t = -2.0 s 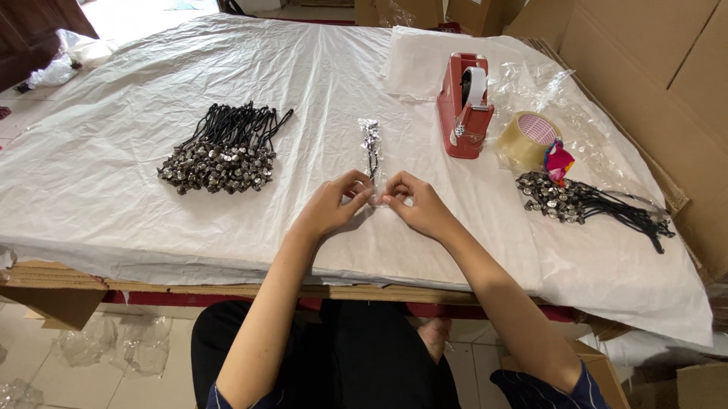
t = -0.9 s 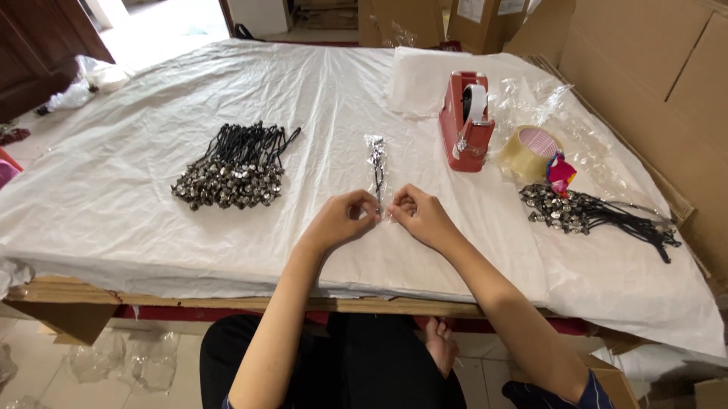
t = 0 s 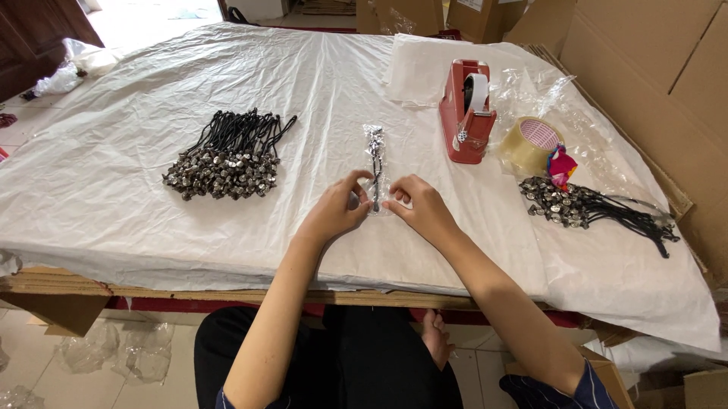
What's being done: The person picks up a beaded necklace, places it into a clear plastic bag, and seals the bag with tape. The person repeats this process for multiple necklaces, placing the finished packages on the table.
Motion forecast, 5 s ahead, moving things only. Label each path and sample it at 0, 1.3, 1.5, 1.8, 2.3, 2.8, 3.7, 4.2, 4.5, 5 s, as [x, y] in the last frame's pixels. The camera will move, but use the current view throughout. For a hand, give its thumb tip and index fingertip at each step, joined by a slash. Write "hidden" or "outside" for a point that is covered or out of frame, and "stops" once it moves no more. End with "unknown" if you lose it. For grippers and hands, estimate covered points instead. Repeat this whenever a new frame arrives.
left hand: [371, 209]/[374, 181] [370, 212]/[379, 202] [371, 210]/[380, 200] [369, 209]/[382, 201] [371, 208]/[382, 201] [368, 208]/[380, 201] [370, 206]/[383, 197] [370, 210]/[383, 202] stops
right hand: [387, 205]/[392, 192] [393, 225]/[384, 219] [400, 232]/[386, 213] [486, 117]/[489, 118] [485, 104]/[494, 115] [477, 102]/[496, 108] [494, 100]/[497, 109] [465, 92]/[482, 113] [469, 89]/[497, 110] [484, 103]/[504, 108]

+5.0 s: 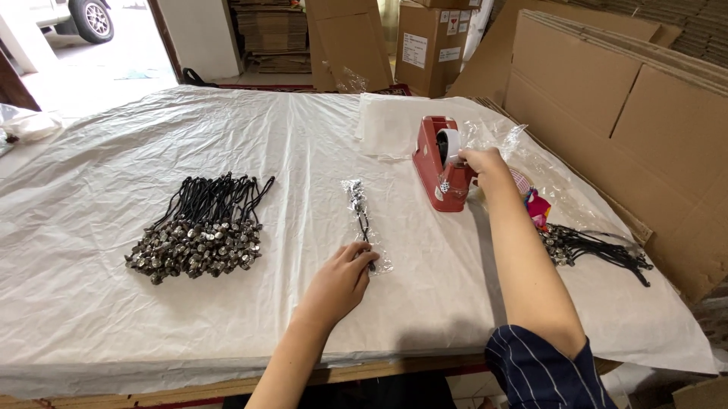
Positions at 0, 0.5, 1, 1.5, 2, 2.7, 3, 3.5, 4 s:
right hand: [454, 155]/[471, 158] [443, 156]/[468, 159] [454, 153]/[463, 159] [461, 155]/[468, 160] [465, 159]/[468, 166] [460, 161]/[460, 171] [463, 154]/[461, 162] [460, 164]/[456, 173] [467, 169]/[452, 176]

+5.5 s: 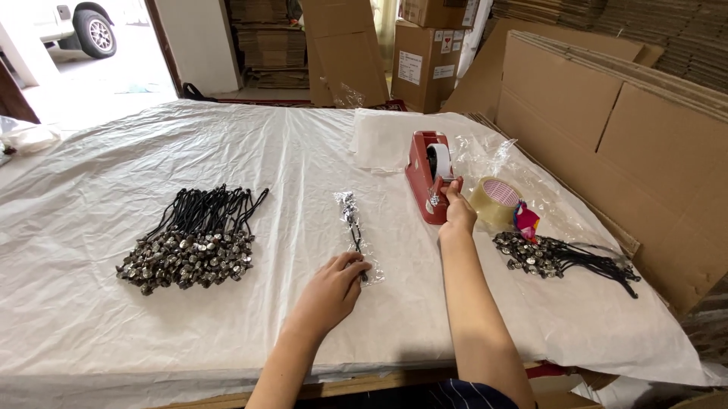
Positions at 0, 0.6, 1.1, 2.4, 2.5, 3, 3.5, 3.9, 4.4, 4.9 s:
small piece of clear tape: [450, 181] [447, 192] [369, 223] [364, 250] [364, 250] [364, 249] [384, 229] [366, 215] [359, 218] [355, 220]
left hand: [357, 281]/[369, 270] [360, 281]/[372, 270] [359, 279]/[367, 261] [356, 280]/[362, 254] [357, 280]/[362, 255] [356, 280]/[363, 254] [356, 279]/[358, 254] [357, 279]/[359, 271] [351, 284]/[354, 271] [368, 292]/[360, 278]
right hand: [455, 180]/[444, 188] [447, 184]/[443, 193] [372, 247]/[364, 223] [363, 254]/[363, 253] [364, 255]/[364, 252] [366, 254]/[369, 248] [380, 234]/[384, 231] [368, 265]/[367, 213] [366, 270]/[357, 216] [359, 272]/[351, 219]

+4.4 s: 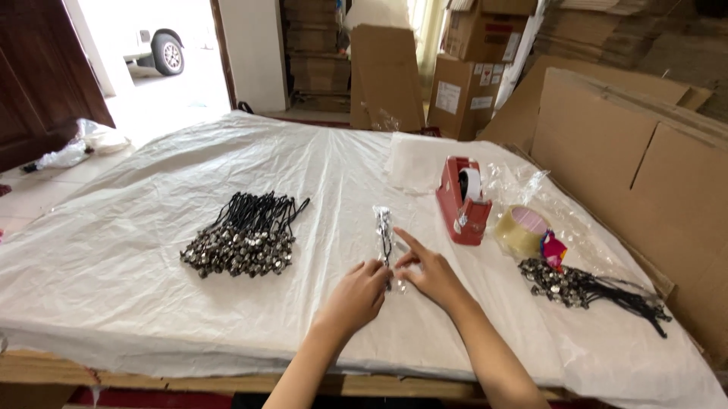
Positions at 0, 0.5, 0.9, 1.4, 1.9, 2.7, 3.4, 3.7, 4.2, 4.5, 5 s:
small piece of clear tape: [396, 229] [392, 231] [397, 235] [394, 258] [389, 263] [389, 264] [391, 260] [390, 262] hidden hidden hidden
left hand: [383, 291]/[386, 280] [399, 300]/[392, 286] [407, 314]/[392, 284] [403, 314]/[393, 286] [404, 314]/[394, 286] [404, 314]/[394, 286] [402, 317]/[394, 286] [402, 317]/[393, 287] [404, 316]/[395, 287] [405, 317]/[395, 296] [401, 311]/[397, 285]
right hand: [398, 279]/[394, 227] [392, 280]/[389, 229] [395, 275]/[394, 232] [393, 259]/[391, 263] [387, 267]/[387, 272] [388, 267]/[388, 274] [392, 261]/[387, 276] [387, 266]/[391, 260] [385, 266]/[396, 262] [389, 266]/[394, 258] [394, 274]/[392, 258]

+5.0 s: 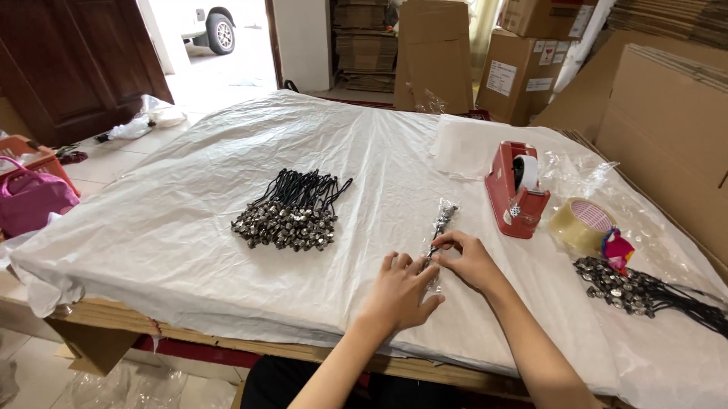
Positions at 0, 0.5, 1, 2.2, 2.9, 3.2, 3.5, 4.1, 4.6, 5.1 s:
clear plastic bag with beaded necklace inside: [436, 243] [400, 312] [145, 263] [146, 226] [157, 223] stops
empty clear plastic bag: hidden hidden hidden hidden hidden hidden hidden [585, 173] [422, 228] [406, 234]
left hand: [439, 299]/[436, 272] [378, 360]/[403, 351] [117, 200]/[120, 181] [174, 225]/[149, 213] [321, 248]/[321, 223] [318, 248]/[319, 221] [311, 250]/[313, 221] [310, 251]/[310, 215] [426, 221]/[443, 217] [415, 236]/[402, 202]
right hand: [433, 261]/[432, 244] [450, 231]/[449, 232] [440, 239]/[440, 240] [428, 249]/[429, 250] [427, 248]/[426, 247] [506, 216]/[504, 212] [543, 245]/[561, 246] [579, 221]/[583, 214] [420, 258]/[423, 253] [407, 267]/[414, 263]

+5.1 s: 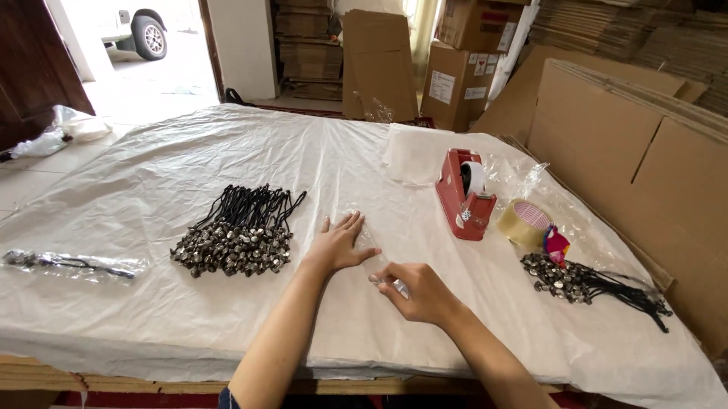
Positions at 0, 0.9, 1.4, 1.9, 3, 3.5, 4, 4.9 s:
empty clear plastic bag: [372, 252] [376, 257] [371, 248] [376, 255] [376, 255] [376, 255] [376, 255] [377, 236]
black cord necklace with silver beads: hidden hidden hidden hidden [217, 232] [234, 172] [381, 285] [433, 295]
left hand: [379, 251]/[363, 217] [377, 236]/[360, 213] [376, 235]/[359, 228] [305, 200]/[306, 196] [225, 234]/[223, 231] [228, 134]/[232, 129] [392, 214]/[391, 206] [380, 252]/[381, 247]
right hand: [376, 287]/[383, 281] [389, 272]/[383, 267] [389, 278]/[385, 272] [396, 266]/[390, 267] [408, 246]/[400, 248] [408, 245]/[400, 245] [432, 241]/[396, 238] [407, 247]/[400, 251]

